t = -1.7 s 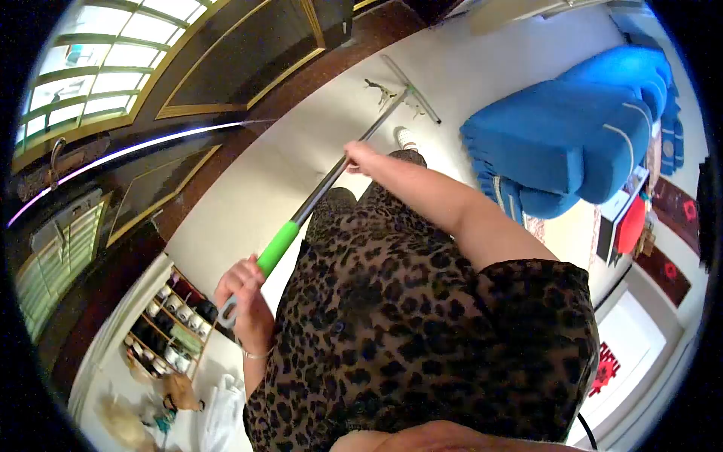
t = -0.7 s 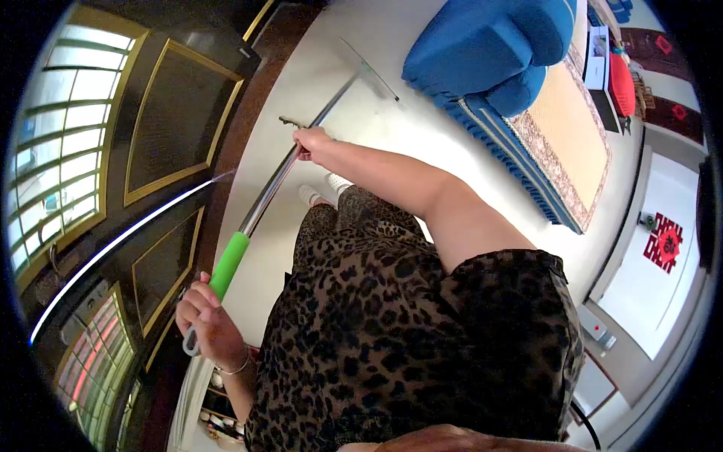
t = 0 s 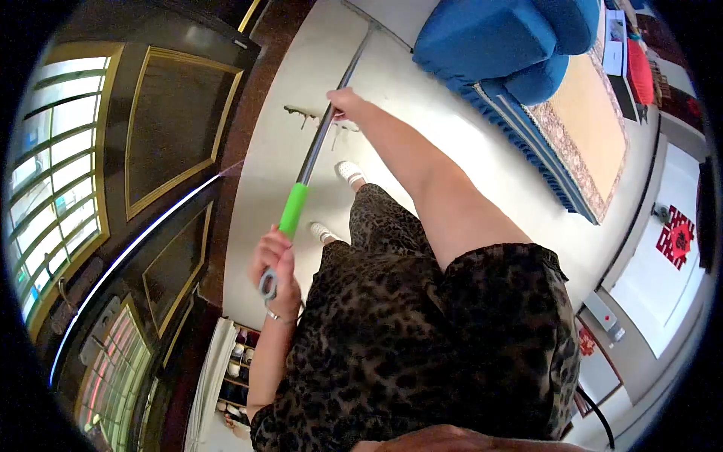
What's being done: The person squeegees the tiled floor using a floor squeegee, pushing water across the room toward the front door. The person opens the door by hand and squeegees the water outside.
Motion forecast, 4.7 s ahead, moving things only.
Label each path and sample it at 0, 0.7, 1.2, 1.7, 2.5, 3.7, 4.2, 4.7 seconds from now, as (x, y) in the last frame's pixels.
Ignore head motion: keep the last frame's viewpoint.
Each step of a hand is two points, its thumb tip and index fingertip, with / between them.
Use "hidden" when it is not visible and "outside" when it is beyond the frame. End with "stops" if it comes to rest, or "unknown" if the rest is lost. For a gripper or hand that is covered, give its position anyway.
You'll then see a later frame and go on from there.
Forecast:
floor squeegee with green grip: (325, 122) (256, 319) (325, 293) (395, 288) (398, 217) (326, 282) (344, 312) (459, 324)
dark gold-trimmed door leaf with silver handle: (140, 319) (140, 319) (140, 319) (139, 313) (196, 371) (201, 383) stops
left hand: (289, 252)/(282, 268) (251, 425)/(244, 421) (128, 365)/(117, 373) (112, 362)/(107, 358) (257, 440)/(251, 436) (233, 336)/(226, 329) (271, 428)/(260, 405) (418, 394)/(414, 392)
right hand: (329, 98)/(330, 104) (263, 266)/(265, 269) (310, 275)/(316, 279) (385, 278)/(389, 285) (398, 210)/(395, 219) (336, 277)/(337, 278) (359, 307)/(357, 308) (463, 280)/(460, 280)

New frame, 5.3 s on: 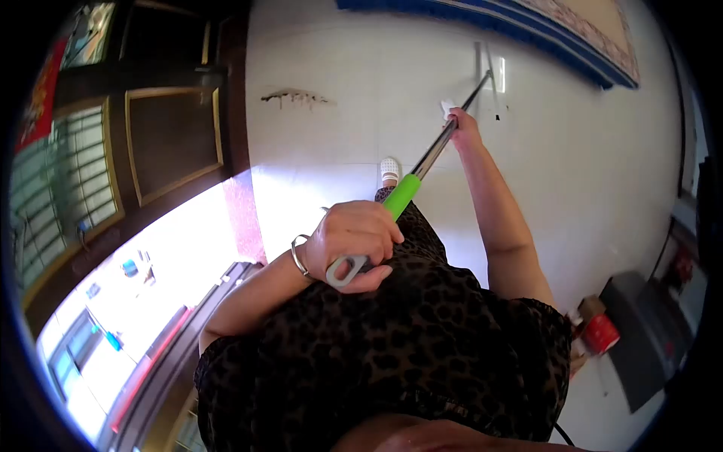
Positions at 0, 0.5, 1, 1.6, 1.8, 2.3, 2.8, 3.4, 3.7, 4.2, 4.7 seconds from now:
floor squeegee with green grip: (445, 136) (262, 152) (222, 239) (188, 283) (184, 255) (178, 284) (149, 294) (166, 279) (157, 285) (190, 225) (160, 257)
left hand: (387, 263)/(370, 259) (251, 256)/(244, 262) (213, 316)/(213, 320) (178, 360)/(183, 360) (172, 326)/(173, 330) (163, 348)/(165, 350) (139, 353)/(140, 350) (143, 337)/(146, 338) (128, 342)/(132, 343) (156, 286)/(155, 287) (123, 299)/(122, 299)
right hand: (450, 109)/(452, 113) (286, 131)/(289, 131) (244, 202)/(246, 202) (211, 255)/(214, 257) (210, 220)/(212, 221) (204, 257)/(207, 259) (171, 256)/(172, 257) (190, 255)/(192, 257) (181, 267)/(182, 268) (224, 182)/(227, 184) (186, 231)/(188, 235)

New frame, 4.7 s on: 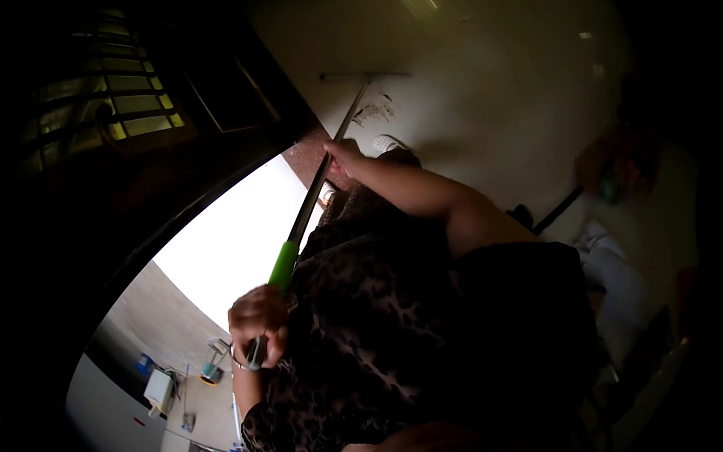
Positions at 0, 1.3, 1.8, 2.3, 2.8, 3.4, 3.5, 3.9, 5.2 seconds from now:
floor squeegee with green grip: (324, 166) (285, 227) (303, 254) (343, 208) (265, 257) (214, 316) (217, 326) (241, 326) (177, 345)
left hand: (284, 321)/(275, 332) (239, 367)/(230, 365) (241, 366)/(226, 357) (287, 301)/(278, 304) (202, 335)/(195, 335) (165, 378)/(160, 373) (171, 390)/(167, 386) (204, 393)/(197, 385) (152, 392)/(151, 389)
right hand: (325, 145)/(330, 152) (284, 185)/(288, 186) (303, 211)/(305, 216) (351, 168)/(349, 168) (278, 217)/(278, 219) (224, 278)/(225, 281) (224, 288)/(224, 292) (250, 284)/(250, 288) (184, 319)/(186, 320)

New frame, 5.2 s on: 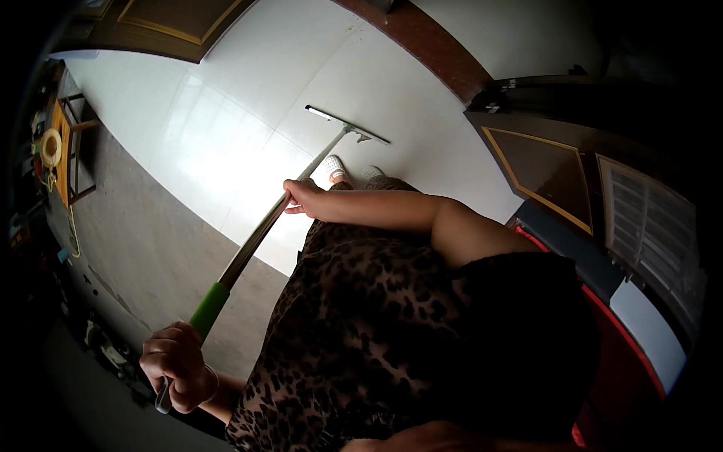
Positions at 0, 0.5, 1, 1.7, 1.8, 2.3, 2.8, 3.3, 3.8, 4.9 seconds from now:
floor squeegee with green grip: (284, 201) (346, 193) (323, 322) (336, 354) (338, 350) (331, 361) (304, 382) (299, 379) (332, 387) (325, 391)
left hand: (185, 382)/(185, 374) (344, 337)/(337, 344) (330, 422)/(327, 420) (352, 444)/(352, 442) (350, 439)/(349, 434) (325, 433)/(325, 429) (303, 446)/(305, 444) (312, 442)/(316, 441) (342, 450)/(348, 448) outside
right hand: (286, 188)/(289, 191) (344, 154)/(345, 157) (329, 268)/(332, 271) (339, 321)/(341, 322) (345, 304)/(347, 306) (336, 308)/(334, 311) (302, 342)/(304, 344) (296, 344)/(299, 345) (331, 359)/(335, 359) (319, 354)/(322, 355)

